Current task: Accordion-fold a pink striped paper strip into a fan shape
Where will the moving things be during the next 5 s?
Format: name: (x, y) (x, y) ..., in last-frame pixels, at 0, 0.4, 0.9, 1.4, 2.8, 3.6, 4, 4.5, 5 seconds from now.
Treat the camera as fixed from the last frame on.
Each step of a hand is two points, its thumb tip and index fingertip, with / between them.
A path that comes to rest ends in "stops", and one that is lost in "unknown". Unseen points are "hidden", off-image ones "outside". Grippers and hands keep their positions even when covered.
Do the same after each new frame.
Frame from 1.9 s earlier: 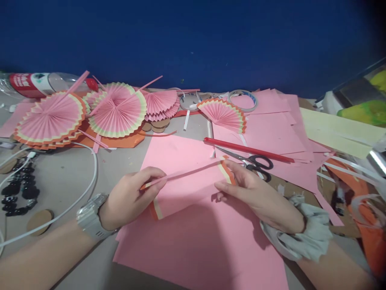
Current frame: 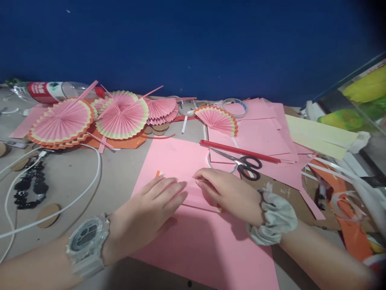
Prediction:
pink paper strip with orange and yellow striped ends: (189, 192) (186, 194) (184, 200) (183, 200) (181, 201) (182, 195) stops
left hand: (176, 216)/(187, 197) (172, 263)/(181, 215) (174, 192)/(176, 180) (172, 191)/(170, 190) (159, 229)/(169, 224) (164, 216)/(174, 193) (163, 212)/(168, 206) (164, 208)/(168, 210) (173, 209)/(174, 208)
right hand: (201, 180)/(197, 183) (198, 180)/(194, 182) (193, 186)/(190, 182) (196, 193)/(195, 186) (209, 226)/(198, 218) (199, 213)/(193, 187) (203, 213)/(200, 211) (200, 208)/(199, 210) (192, 210)/(194, 209)

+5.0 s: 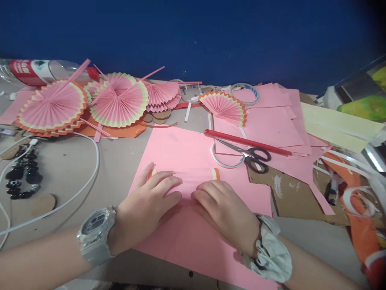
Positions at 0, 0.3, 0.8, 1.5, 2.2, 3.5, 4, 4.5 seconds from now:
pink paper strip with orange and yellow striped ends: (185, 184) (186, 185) (186, 183) (184, 191) (192, 201) (192, 206) (195, 205) (194, 199)
left hand: (174, 202)/(175, 200) (173, 198)/(176, 200) (171, 194)/(172, 199) (184, 263)/(195, 248) (185, 184)/(180, 184) (180, 215)/(188, 186) (177, 216)/(187, 192) (176, 201)/(186, 177)
right hand: (194, 203)/(196, 202) (196, 201)/(196, 201) (202, 194)/(206, 200) (215, 171)/(203, 166) (204, 188)/(203, 192) (221, 204)/(202, 194) (229, 209)/(209, 198) (215, 192)/(204, 187)

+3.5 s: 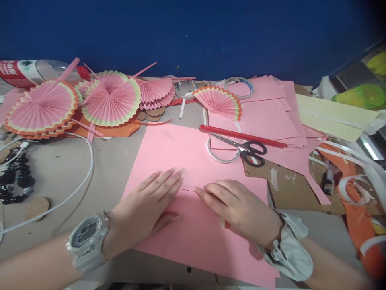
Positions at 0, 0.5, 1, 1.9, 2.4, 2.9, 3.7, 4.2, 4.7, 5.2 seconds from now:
pink paper strip with orange and yellow striped ends: (189, 202) (192, 201) (191, 196) (185, 183) stops
left hand: (177, 211)/(184, 182) (174, 213)/(184, 189) (173, 198)/(182, 174) (155, 173)/(162, 171) (149, 174)/(159, 172) (149, 175)/(158, 172) (150, 196)/(157, 172) (150, 220)/(159, 181) (143, 244)/(161, 186) (144, 239)/(162, 186)
right hand: (218, 199)/(198, 190) (226, 204)/(206, 194) (212, 187)/(201, 183) (176, 171)/(170, 171) (182, 177)/(171, 171) (185, 177)/(172, 170) (191, 178)/(174, 171) (172, 186)/(158, 170) (164, 197)/(157, 173) (164, 196)/(158, 173)

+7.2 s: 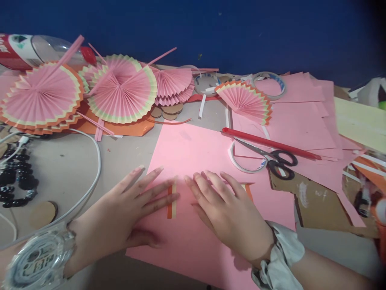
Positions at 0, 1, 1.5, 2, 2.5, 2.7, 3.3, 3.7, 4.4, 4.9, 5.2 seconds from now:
left hand: (161, 243)/(178, 197) (180, 241)/(180, 179) (189, 247)/(184, 178) (194, 245)/(191, 177) unknown
right hand: (196, 201)/(188, 178) (196, 204)/(194, 176) (198, 207)/(196, 176) (206, 207)/(202, 177) (218, 210)/(217, 179) (219, 210)/(219, 180) (236, 207)/(237, 178) unknown

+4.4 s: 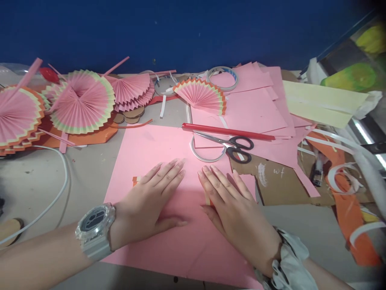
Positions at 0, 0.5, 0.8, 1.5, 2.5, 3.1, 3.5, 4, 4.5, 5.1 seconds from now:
pink paper strip with orange and yellow striped ends: (173, 193) (170, 194) (172, 193) (171, 192) (172, 191) (169, 196) (168, 201) (169, 204) (167, 208) (164, 201)
right hand: (202, 203)/(199, 174) (196, 204)/(199, 170) (202, 199)/(202, 170) (200, 199)/(202, 171) (205, 204)/(204, 172) (203, 175)/(202, 175) (195, 179)/(200, 181) (177, 186)/(181, 188) (175, 192)/(177, 193) (189, 186)/(189, 187)

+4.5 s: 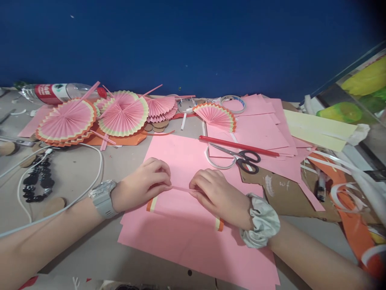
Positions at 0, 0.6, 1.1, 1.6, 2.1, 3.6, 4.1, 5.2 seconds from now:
pink paper strip with orange and yellow striped ends: (186, 203) (183, 197) (183, 194) (185, 194) (185, 193) (188, 187) (188, 186) (183, 190)
left hand: (169, 184)/(171, 188) (154, 181)/(166, 183) (149, 181)/(165, 182) (155, 216)/(168, 181) (157, 226)/(169, 181) (182, 218)/(195, 175) (182, 219)/(196, 177) (185, 223)/(202, 182)
right hand: (194, 190)/(194, 192) (206, 187)/(204, 189) (216, 186)/(209, 192) (212, 185)/(205, 187) (187, 184)/(187, 188) (212, 177)/(207, 177) (225, 184)/(209, 177) (208, 180)/(204, 181)

